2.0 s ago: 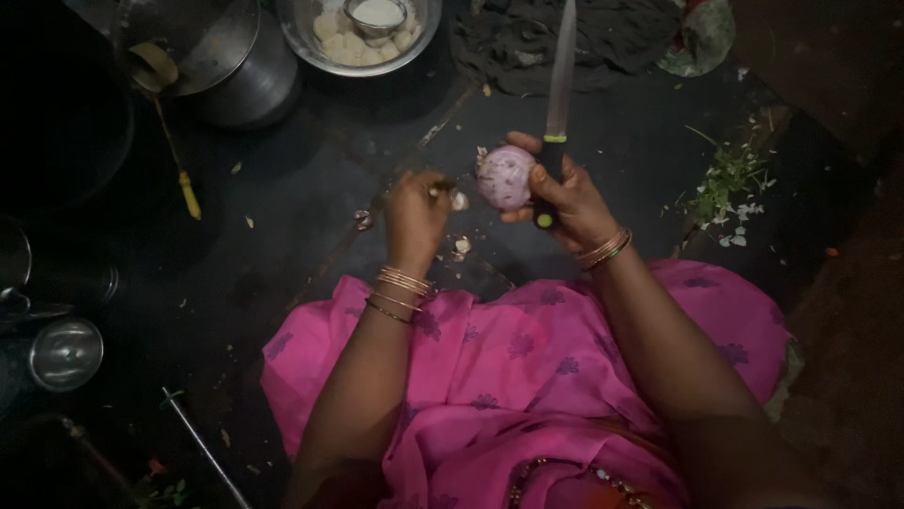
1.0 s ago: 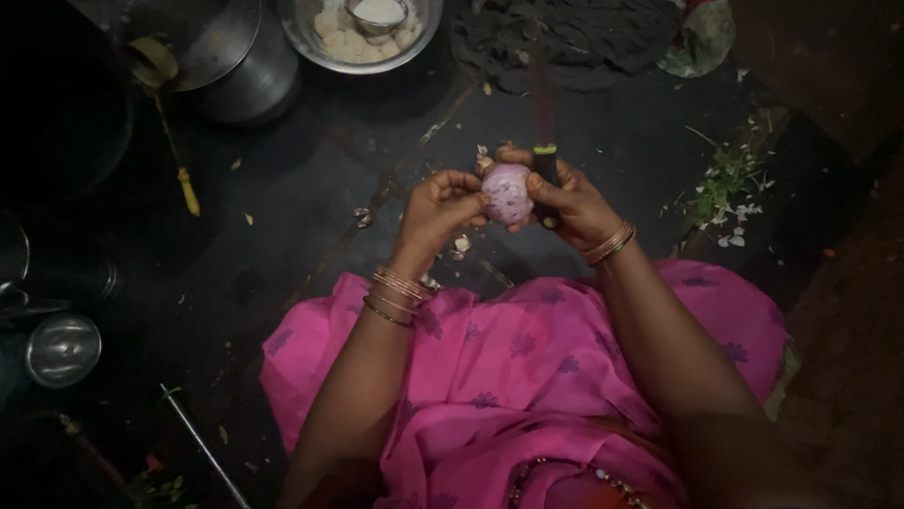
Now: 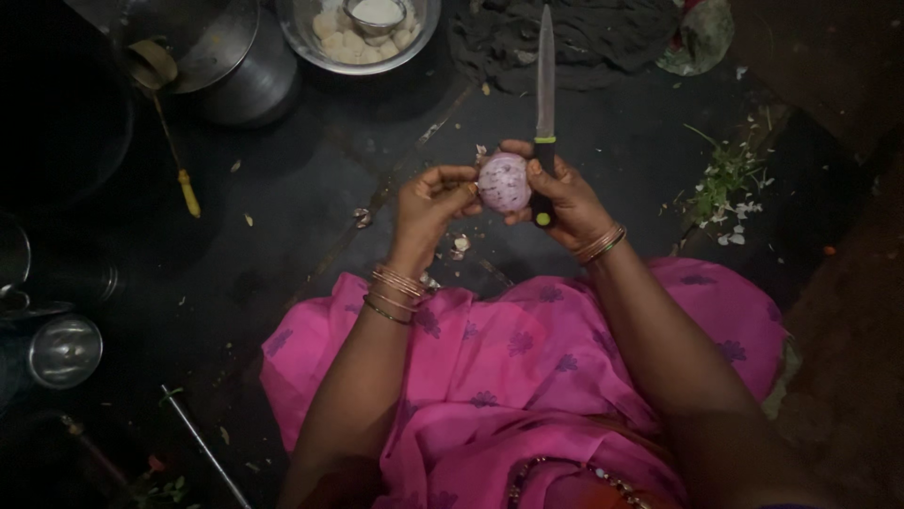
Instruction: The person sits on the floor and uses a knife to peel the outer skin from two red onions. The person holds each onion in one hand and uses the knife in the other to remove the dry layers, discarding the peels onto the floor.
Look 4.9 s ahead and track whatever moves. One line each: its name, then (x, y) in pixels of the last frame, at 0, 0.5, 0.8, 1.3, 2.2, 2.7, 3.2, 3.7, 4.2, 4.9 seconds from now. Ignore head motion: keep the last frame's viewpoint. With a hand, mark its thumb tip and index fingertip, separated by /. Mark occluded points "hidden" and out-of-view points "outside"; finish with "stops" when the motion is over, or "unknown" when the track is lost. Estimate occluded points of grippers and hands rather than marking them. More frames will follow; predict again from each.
knife with black and green handle: (545, 120) (553, 118) (545, 123) (529, 130) (535, 137) (532, 139) (537, 139) (536, 147) (535, 152) (532, 158)
left hand: (471, 185)/(472, 172) (460, 180)/(461, 195) (480, 188)/(475, 168) (469, 187)/(468, 172) (442, 184)/(449, 180) (479, 196)/(479, 169) (478, 199)/(474, 169) (478, 197)/(477, 165) (477, 199)/(471, 169) (456, 187)/(464, 170)
right hand: (531, 160)/(504, 146) (545, 146)/(509, 134) (529, 155)/(509, 133) (503, 184)/(496, 143) (527, 184)/(501, 166) (514, 171)/(504, 156) (520, 167)/(506, 151) (507, 175)/(506, 162) (507, 175)/(505, 168) (519, 167)/(489, 171)

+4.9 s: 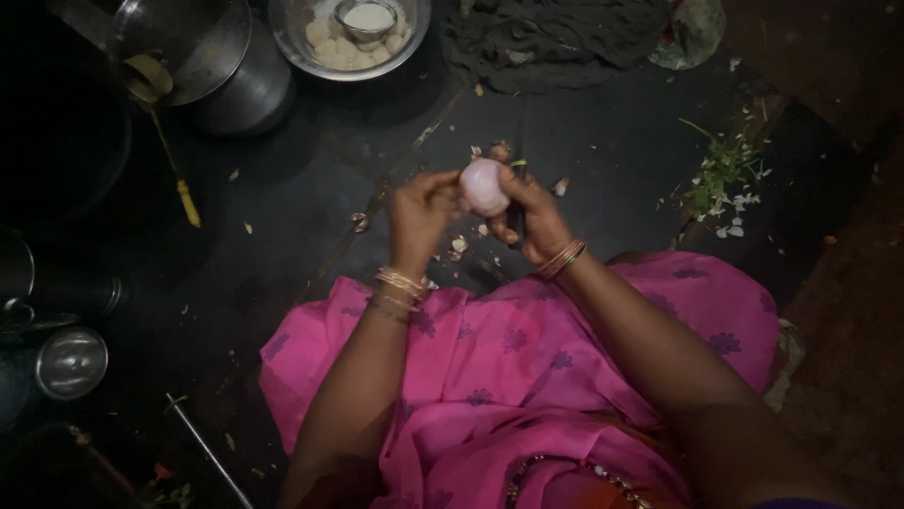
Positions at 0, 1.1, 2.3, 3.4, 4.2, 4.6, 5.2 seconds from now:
large red onion: (484, 187) (490, 179) (485, 187) (488, 187) (487, 185) (484, 187) (500, 164)
knife with black and green handle: (520, 158) (525, 146) (516, 147) (521, 146) (524, 141) (519, 146) (537, 145)
left hand: (448, 190)/(455, 173) (476, 200)/(466, 162) (459, 191)/(456, 173) (469, 197)/(462, 177) (464, 193)/(460, 173) (453, 189)/(453, 175) (490, 203)/(471, 160)
right hand: (506, 168)/(478, 174) (512, 167)/(496, 155) (511, 169)/(491, 158) (511, 170)/(492, 155) (507, 169)/(493, 152) (511, 169)/(491, 162) (536, 144)/(495, 159)

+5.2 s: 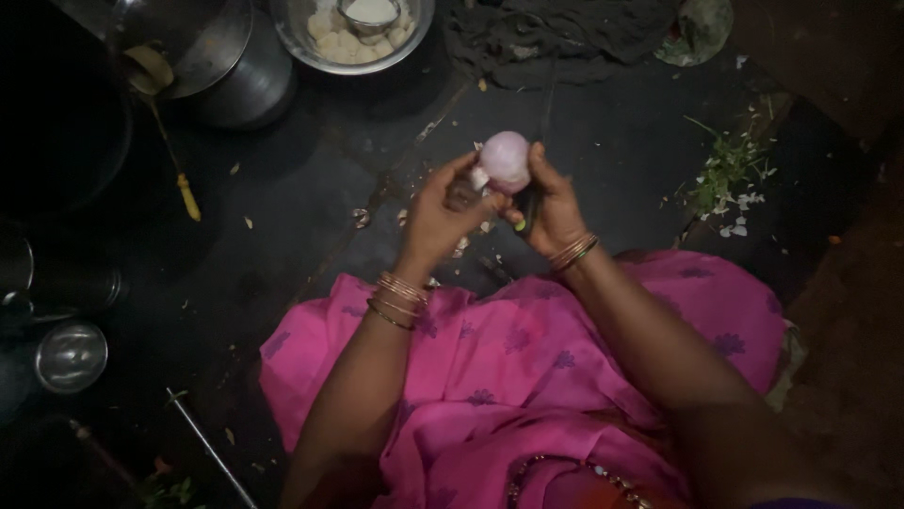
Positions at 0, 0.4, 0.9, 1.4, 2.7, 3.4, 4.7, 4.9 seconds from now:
large red onion: (504, 161) (492, 171) (493, 180) (503, 173) (487, 170) (429, 164) stops
knife with black and green handle: (542, 143) (523, 140) (520, 139) (530, 131) (516, 131) (480, 158) (457, 173) (459, 171)
left hand: (494, 200)/(475, 157) (468, 181)/(464, 158) (477, 189)/(474, 159) (441, 166)/(440, 153) (483, 207)/(449, 145) (400, 150)/(419, 134) (409, 152)/(422, 138) (427, 156)/(415, 138)
right hand: (542, 142)/(499, 156) (505, 178)/(496, 154) (499, 188)/(497, 152) (520, 177)/(507, 146) (510, 188)/(497, 157) (492, 181)/(492, 175) (481, 189)/(466, 215) (480, 186)/(468, 215)

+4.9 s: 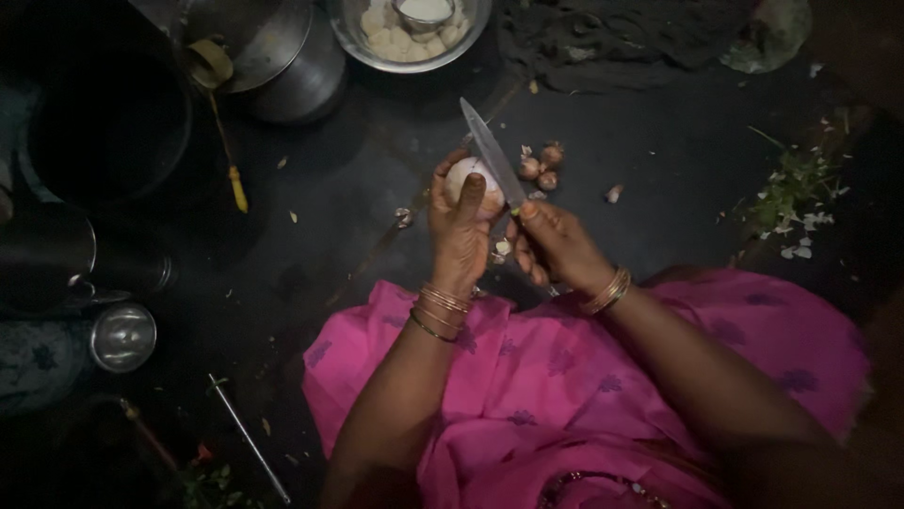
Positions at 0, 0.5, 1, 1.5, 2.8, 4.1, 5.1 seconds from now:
large red onion: (475, 188) (476, 180) (472, 187) (466, 190) (548, 185) (540, 185) (545, 192)
knife with black and green handle: (507, 188) (492, 215) (502, 198) (485, 233) (593, 141) (583, 148) (581, 145)
left hand: (475, 176)/(462, 154) (464, 175)/(462, 148) (418, 174)/(465, 155) (416, 176)/(459, 161) (536, 203)/(533, 188) (514, 192)/(518, 179) (527, 213)/(519, 167)
right hand: (529, 205)/(514, 233) (516, 231)/(504, 241) (524, 215)/(514, 242) (499, 241)/(509, 258) (559, 180)/(562, 157) (545, 196)/(556, 158) (555, 200)/(556, 157)

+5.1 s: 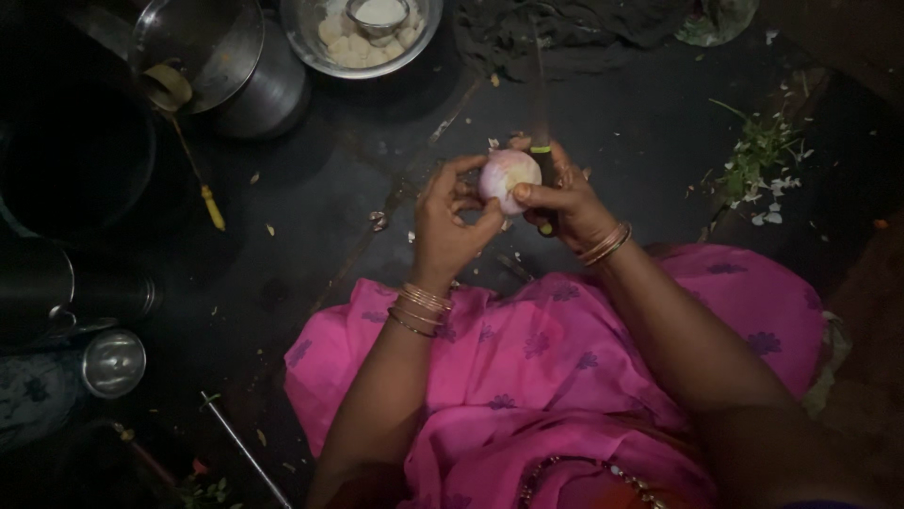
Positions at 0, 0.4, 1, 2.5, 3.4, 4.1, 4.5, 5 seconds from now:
left hand: (494, 203)/(482, 159) (458, 190)/(468, 167) (491, 197)/(473, 160) (460, 177)/(467, 163) (426, 159)/(418, 154) (508, 199)/(485, 151) (498, 199)/(490, 158) (462, 179)/(468, 154)
right hand: (519, 188)/(519, 146) (513, 191)/(509, 151) (517, 182)/(521, 141) (510, 177)/(517, 145) (531, 191)/(513, 150) (521, 167)/(511, 152) (504, 196)/(515, 152) (508, 197)/(512, 155)

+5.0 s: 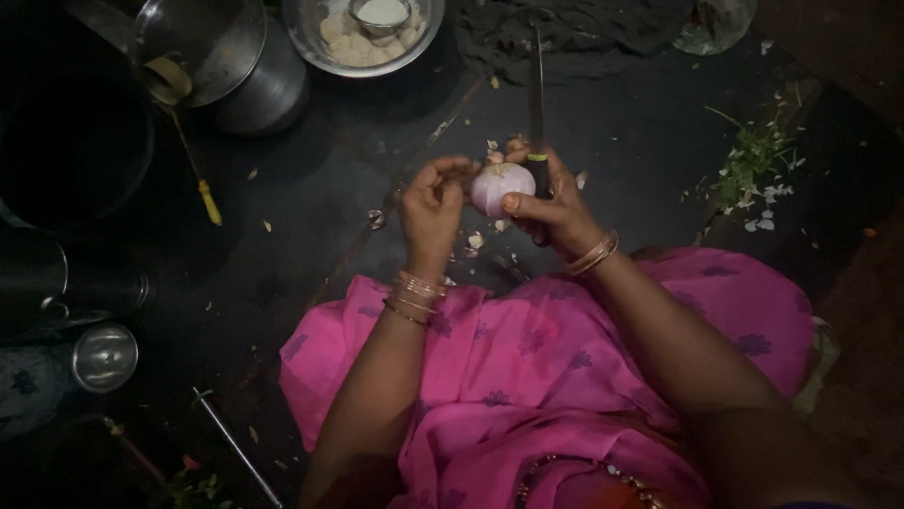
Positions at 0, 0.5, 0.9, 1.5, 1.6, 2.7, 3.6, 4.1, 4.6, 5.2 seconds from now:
large red onion: (503, 189) (509, 185) (509, 182) (510, 187) (508, 188) (512, 176) (518, 169) (520, 186) stops
knife with black and green handle: (537, 137) (542, 136) (546, 136) (546, 138) (545, 139) (556, 134) (562, 138) (548, 141) stops
left hand: (463, 181)/(470, 156) (489, 206)/(488, 162) (484, 201)/(490, 160) (490, 209)/(494, 165) (491, 208)/(491, 165) (496, 205)/(493, 156) (494, 191)/(486, 181) (441, 173)/(431, 145) (499, 205)/(492, 177) (499, 204)/(488, 177)
right hand: (509, 200)/(513, 159) (502, 210)/(517, 155) (503, 206)/(520, 152) (507, 211)/(519, 157) (502, 214)/(518, 160) (522, 186)/(525, 149) (534, 166)/(532, 146) (545, 182)/(516, 157) (522, 191)/(515, 155) (511, 200)/(518, 159)

